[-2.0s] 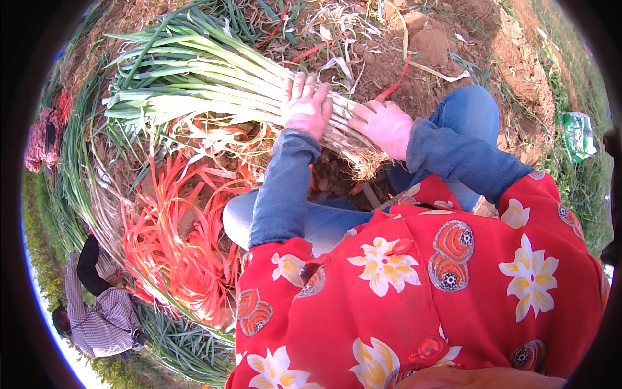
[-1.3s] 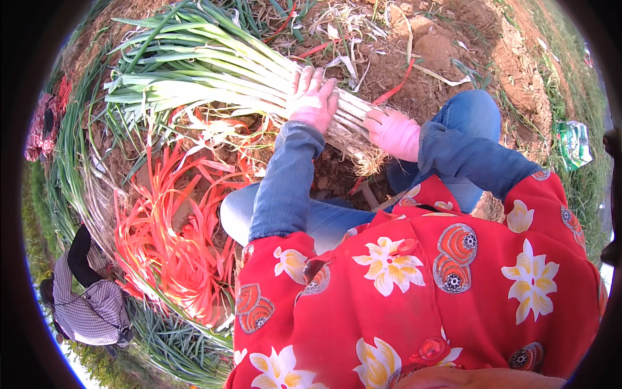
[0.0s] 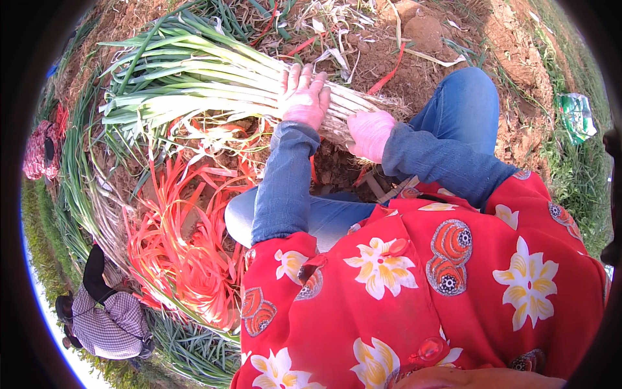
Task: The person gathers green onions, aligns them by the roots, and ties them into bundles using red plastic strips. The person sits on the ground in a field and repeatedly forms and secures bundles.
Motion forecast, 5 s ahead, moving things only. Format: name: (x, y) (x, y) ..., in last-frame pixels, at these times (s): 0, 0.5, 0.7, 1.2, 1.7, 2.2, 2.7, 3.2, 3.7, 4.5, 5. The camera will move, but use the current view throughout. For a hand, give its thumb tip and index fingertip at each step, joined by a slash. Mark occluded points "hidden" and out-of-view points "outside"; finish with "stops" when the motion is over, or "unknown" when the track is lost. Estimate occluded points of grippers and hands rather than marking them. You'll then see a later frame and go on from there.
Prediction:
left hand: (326, 88)/(323, 73) (331, 87)/(325, 71) (331, 85)/(325, 70) (333, 89)/(326, 72) (332, 96)/(324, 79) (329, 100)/(324, 81) (329, 104)/(326, 88) (334, 97)/(330, 81) (335, 95)/(332, 79) (338, 91)/(334, 77) (339, 89)/(336, 76)
right hand: (350, 145)/(356, 129) (352, 153)/(362, 135) (358, 148)/(369, 131) (360, 145)/(365, 132) (373, 88)/(378, 85) (361, 102)/(360, 100) (358, 139)/(345, 130) (360, 136)/(355, 131) (364, 133)/(357, 128) (367, 134)/(365, 129) (347, 138)/(360, 128)

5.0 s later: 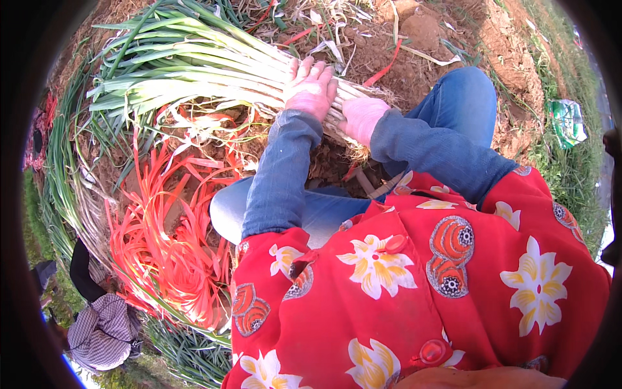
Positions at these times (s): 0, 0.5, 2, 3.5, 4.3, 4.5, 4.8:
bunch of green onions: (233, 68) (230, 68) (227, 73) (233, 94) (228, 113) (229, 108) (261, 116)
left hand: (332, 81)/(331, 68) (334, 80)/(332, 67) (339, 83)/(331, 69) (341, 111)/(337, 90) (345, 129)/(339, 109) (349, 118)/(344, 100) (322, 161)/(324, 150)
right hand: (339, 131)/(352, 121) (342, 120)/(350, 114) (367, 128)/(370, 121) (369, 117)/(369, 115) (349, 184)/(368, 117) (351, 176)/(371, 110) (363, 164)/(384, 103)

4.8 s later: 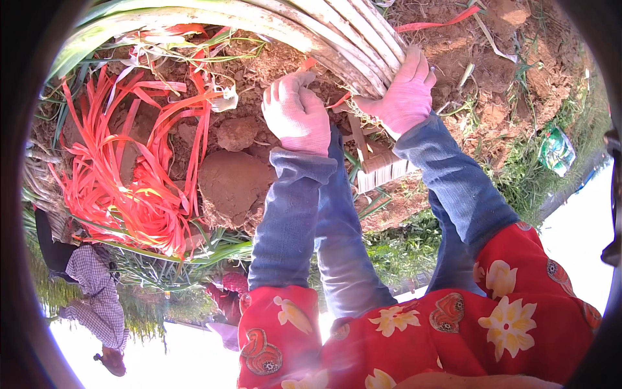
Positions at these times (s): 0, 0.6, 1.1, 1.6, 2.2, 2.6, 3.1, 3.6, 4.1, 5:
bunch of green onions: (243, 12) (316, 40) (313, 30) (204, 3) (177, 16) (193, 10) outside outside outside outside
red plastic strip: (418, 26) (320, 60) (346, 87) (405, 16) (387, 75) (405, 86) (444, 53) (400, 48) (417, 76) (374, 63)
left hand: (315, 89)/(321, 76) (314, 74)/(295, 62) (345, 113)/(342, 100) (380, 110)/(369, 99) (378, 18)/(359, 13) (405, 10)/(399, 30) outside/(370, 14) (463, 41)/(464, 62) (317, 56)/(336, 72) (367, 68)/(351, 79)
right hand: (358, 98)/(414, 48) (367, 96)/(421, 43) (360, 99)/(417, 47) (355, 92)/(387, 56) (323, 94)/(346, 64) (335, 87)/(359, 66) (349, 90)/(373, 57) (356, 78)/(371, 57) (372, 81)/(386, 56) (376, 64)/(371, 61)

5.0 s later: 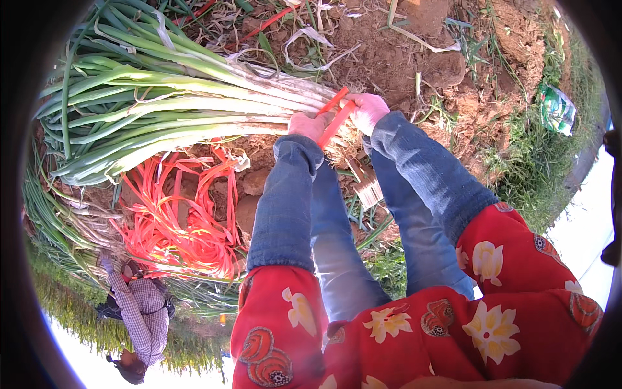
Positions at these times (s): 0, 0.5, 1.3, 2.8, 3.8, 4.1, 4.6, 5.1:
red plastic strip: (335, 109) (342, 105) (342, 110) (332, 93) (332, 102) (336, 102) (344, 106) (352, 103)
left hand: (333, 113)/(327, 122) (334, 106)/(325, 111) (332, 124)/(326, 121) (338, 117)/(345, 126) (343, 119)/(348, 120) (345, 121)/(348, 122) (329, 128)/(325, 128) (352, 98)/(359, 98)
right hand: (341, 106)/(339, 103) (361, 111)/(353, 105) (351, 134)/(355, 162) (347, 115)/(338, 106) (342, 113)/(336, 99) (350, 120)/(347, 107) (363, 96)/(362, 93) (371, 102)/(365, 110)

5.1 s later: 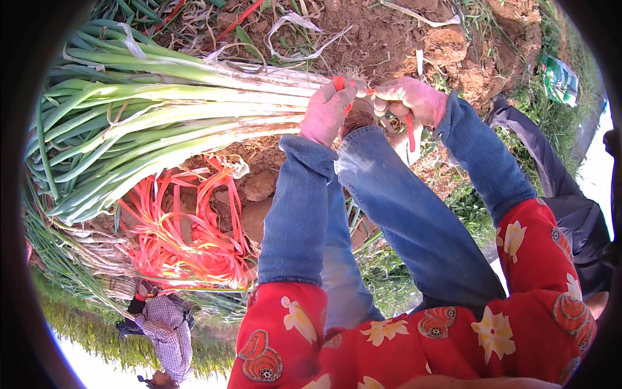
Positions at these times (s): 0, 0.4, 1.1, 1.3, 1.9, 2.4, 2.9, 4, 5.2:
bunch of green onions: (190, 105) (190, 105) (190, 105) (190, 105) (190, 105) (190, 105) (190, 105) (190, 105) (134, 109)
red plastic strip: (352, 91) (336, 79) (317, 95) (321, 105) (334, 111) (318, 98) (334, 105) (331, 94) (337, 88)
left hand: (352, 87)/(359, 85) (342, 75)/(347, 73) (326, 92)/(331, 95) (326, 98)/(336, 100) (336, 81)/(322, 79) (293, 81)/(310, 90) (318, 76)/(313, 57) (301, 129)/(301, 124) (204, 252)/(196, 239)
right hand: (373, 88)/(367, 97) (338, 55)/(332, 60) (339, 71)/(343, 58) (334, 61)/(342, 53) (345, 62)/(338, 60) (330, 104)/(323, 99) (337, 83)/(334, 76) (340, 76)/(351, 82) (252, 110)/(267, 75)

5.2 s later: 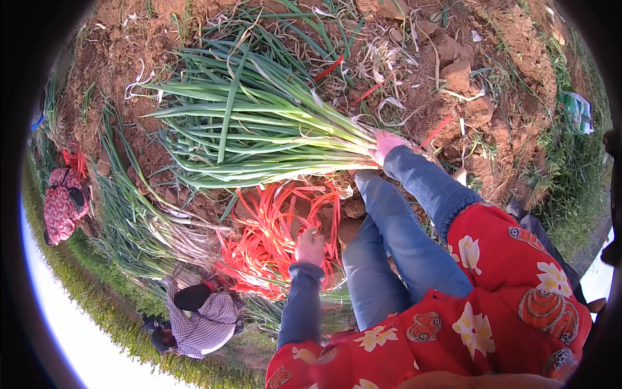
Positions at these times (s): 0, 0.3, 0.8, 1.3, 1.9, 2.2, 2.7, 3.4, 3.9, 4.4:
bunch of green onions: (296, 131) (298, 130) (315, 136) (304, 136) (297, 134) (272, 138) (287, 146) (278, 140) (278, 143) (276, 136)
left hand: (319, 237)/(311, 229) (271, 205)/(262, 195) (312, 114)/(302, 112) (291, 126)/(296, 113) (301, 120)/(298, 113) (302, 115)/(300, 108) (314, 165)/(310, 158) (315, 148)/(320, 156) (310, 148)/(311, 158) (307, 137)/(311, 152)
right hand: (369, 151)/(376, 132) (343, 151)/(359, 120) (343, 159)/(353, 128) (322, 135)/(334, 123) (313, 122)/(322, 115) (309, 151)/(307, 107) (312, 145)/(307, 102) (303, 152)/(309, 103) (291, 152)/(299, 105) (316, 147)/(317, 100)

